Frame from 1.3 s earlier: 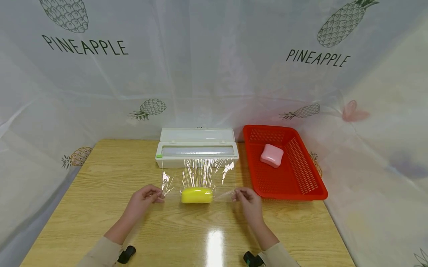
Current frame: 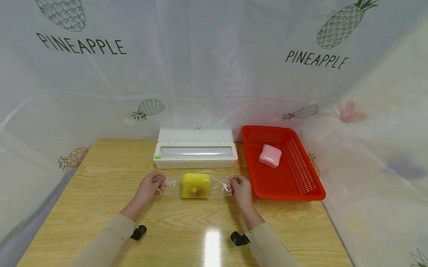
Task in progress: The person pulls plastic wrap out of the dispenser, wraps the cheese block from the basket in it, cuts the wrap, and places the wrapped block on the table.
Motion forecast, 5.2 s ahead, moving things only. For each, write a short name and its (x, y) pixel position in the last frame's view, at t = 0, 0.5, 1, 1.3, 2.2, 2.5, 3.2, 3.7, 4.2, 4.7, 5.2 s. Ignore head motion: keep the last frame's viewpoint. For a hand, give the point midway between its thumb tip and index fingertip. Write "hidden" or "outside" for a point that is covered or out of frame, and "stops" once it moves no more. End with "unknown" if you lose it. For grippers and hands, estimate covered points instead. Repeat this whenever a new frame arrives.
left hand: (163, 179) (164, 176) (166, 174) (167, 174) (163, 179) (163, 177) (166, 176) (169, 182) (169, 183) (168, 186) (166, 187)

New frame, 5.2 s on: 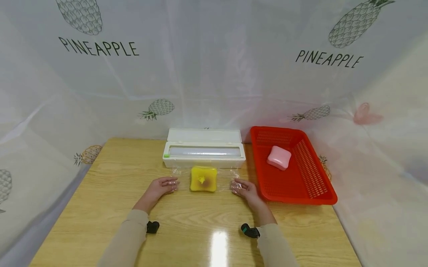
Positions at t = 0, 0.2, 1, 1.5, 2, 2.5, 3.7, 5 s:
green slide cutter tab: (167, 156) (167, 156) (167, 156) (167, 156) (165, 157) (170, 155) (199, 156) (229, 155)
left hand: (175, 185) (171, 182) (165, 157) (166, 158) (165, 156) (167, 154) stops
right hand: (236, 188) (236, 190) (195, 164) (173, 156) (164, 158) (168, 158) (197, 159) (226, 159)

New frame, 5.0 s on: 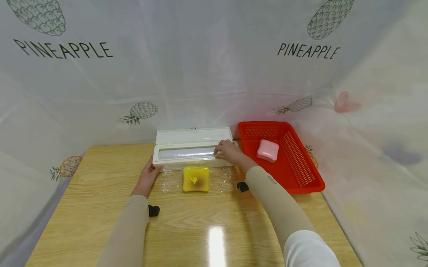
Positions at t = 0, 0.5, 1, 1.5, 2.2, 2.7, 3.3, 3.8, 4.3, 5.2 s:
green slide cutter tab: (217, 154) (219, 155) (220, 153) (228, 153) (233, 154) stops
left hand: (156, 159) (155, 159) (155, 159) (155, 159) (154, 160) (154, 159) (154, 159) (154, 160) (154, 160) (176, 169)
right hand: (215, 158) (215, 156) (217, 155) (226, 151) (230, 152) (219, 155) (205, 164) stops

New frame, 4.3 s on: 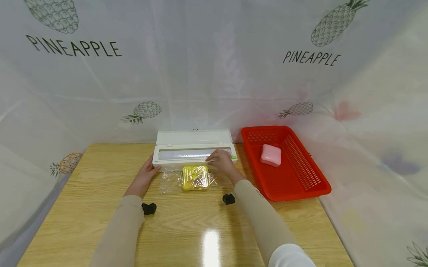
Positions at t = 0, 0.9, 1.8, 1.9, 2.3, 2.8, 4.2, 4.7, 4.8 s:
clear plastic wrap sheet: (195, 178) (196, 177) (196, 178) (196, 178) (196, 178) (196, 178) (196, 184) stops
left hand: (156, 160) (178, 169) (176, 169) (176, 169) (180, 169) (181, 170) (184, 190) (196, 206) (194, 202)
right hand: (207, 164) (207, 164) (209, 164) (209, 164) (209, 167) (209, 167) (196, 180) (199, 176) (200, 178)

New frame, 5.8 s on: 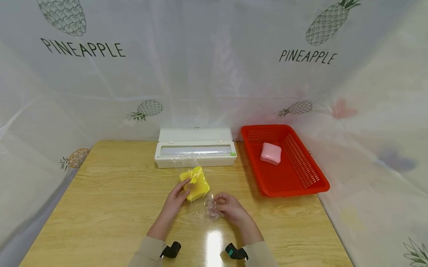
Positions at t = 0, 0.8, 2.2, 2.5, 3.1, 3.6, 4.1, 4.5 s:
clear plastic wrap sheet: (197, 188) (196, 192) (196, 198) (196, 197) (195, 195) (195, 191) (195, 187) (195, 187)
left hand: (190, 187) (183, 196) (189, 219) (190, 220) (187, 222) (189, 213) (187, 195) (185, 189)
right hand: (214, 208) (211, 221) (206, 211) (206, 211) (208, 219) (207, 209) (207, 193) (206, 188)

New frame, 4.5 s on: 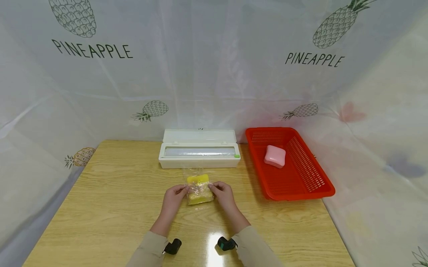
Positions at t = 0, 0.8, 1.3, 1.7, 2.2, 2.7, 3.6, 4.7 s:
yellow cheese block: (199, 189) (199, 189) (199, 190) (198, 191) (193, 191) (198, 201) (211, 188) (211, 187)
clear plastic wrap sheet: (199, 188) (199, 188) (198, 188) (200, 188) (196, 190) (201, 204) (212, 196) (211, 197)
left hand: (189, 189) (189, 191) (192, 192) (192, 191) (182, 185) (196, 185) (195, 192) (201, 219)
right hand: (210, 189) (212, 188) (210, 189) (210, 196) (218, 192) (213, 195) (221, 191) (219, 217)

